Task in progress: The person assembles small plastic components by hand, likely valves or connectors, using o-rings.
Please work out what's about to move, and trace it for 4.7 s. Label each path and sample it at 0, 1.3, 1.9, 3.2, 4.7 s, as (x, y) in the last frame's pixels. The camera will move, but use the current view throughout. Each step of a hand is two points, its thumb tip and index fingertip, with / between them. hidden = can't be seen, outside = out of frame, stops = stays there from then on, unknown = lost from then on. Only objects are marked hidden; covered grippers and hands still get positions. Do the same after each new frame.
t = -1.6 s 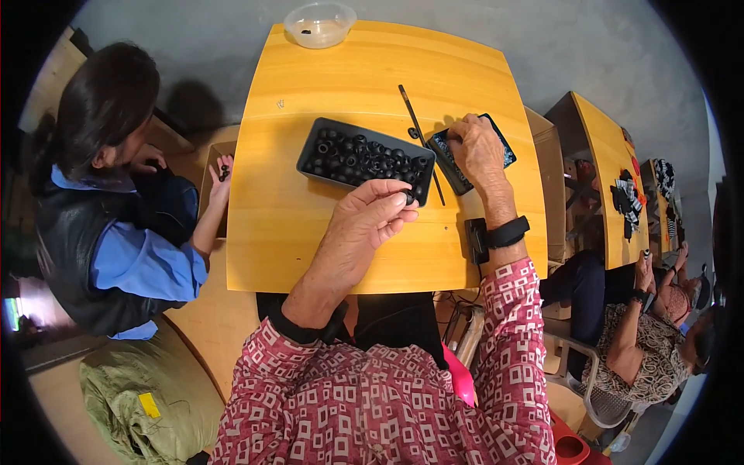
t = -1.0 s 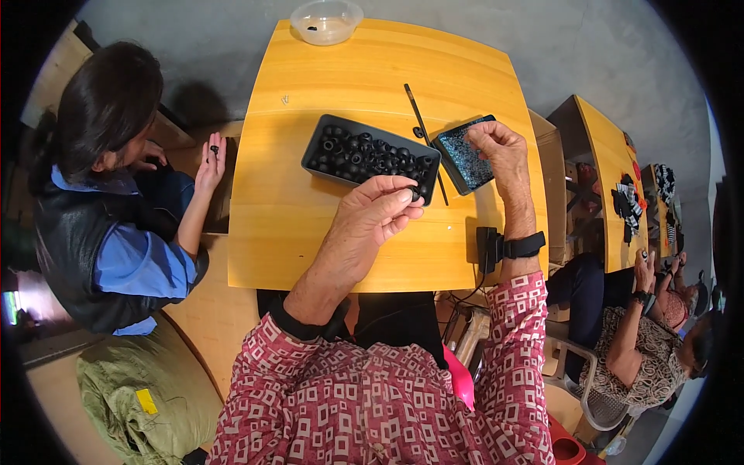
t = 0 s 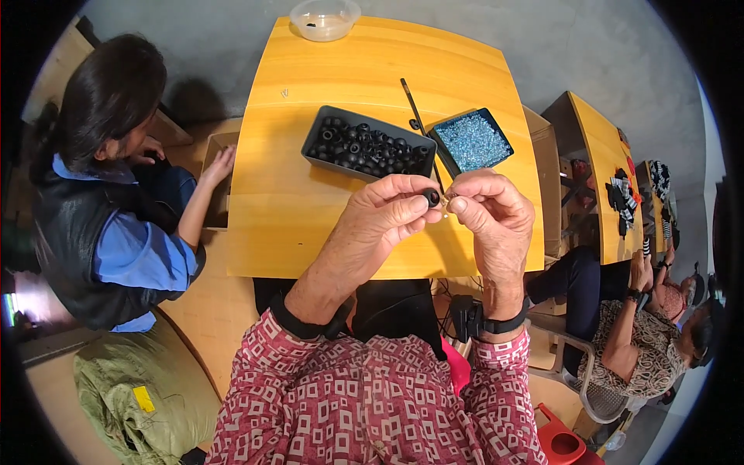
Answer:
round black plastic housing: (431, 198) (425, 210) (421, 210) (386, 203) (350, 191)
tiny metal spring: (445, 201) (432, 214) (433, 216) hidden hidden
left hand: (420, 200)/(428, 186) (414, 211)/(420, 202) (410, 212)/(418, 195) (376, 208)/(383, 192) (340, 197)/(347, 182)
right hand: (453, 201)/(460, 192) (436, 224)/(440, 215) (441, 221)/(445, 210) (418, 197)/(420, 171) (392, 157)/(390, 151)

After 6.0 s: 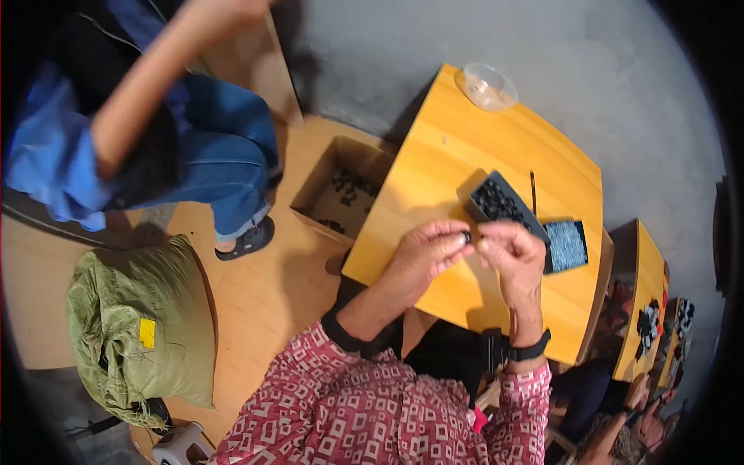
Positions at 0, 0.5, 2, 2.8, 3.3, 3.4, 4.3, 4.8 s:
round black plastic housing: (465, 237) (487, 264) (493, 285) (481, 281) (483, 279) (488, 283) (469, 285) (473, 287)
small black plastic insert: (479, 238) (507, 268) (499, 287) (491, 283) (487, 281) (493, 284) (485, 283) (481, 281)
left hand: (456, 240)/(462, 229) (475, 266)/(486, 249) (483, 287)/(490, 272) (474, 279)/(480, 269) (477, 277)/(484, 267) (478, 282)/(486, 271) (457, 278)/(469, 266) (461, 283)/(472, 268)
right hand: (481, 247)/(482, 232) (511, 273)/(515, 253) (505, 297)/(507, 281) (484, 291)/(493, 277) (484, 290)/(499, 276) (486, 293)/(500, 281) (472, 293)/(480, 282) (486, 294)/(488, 286)

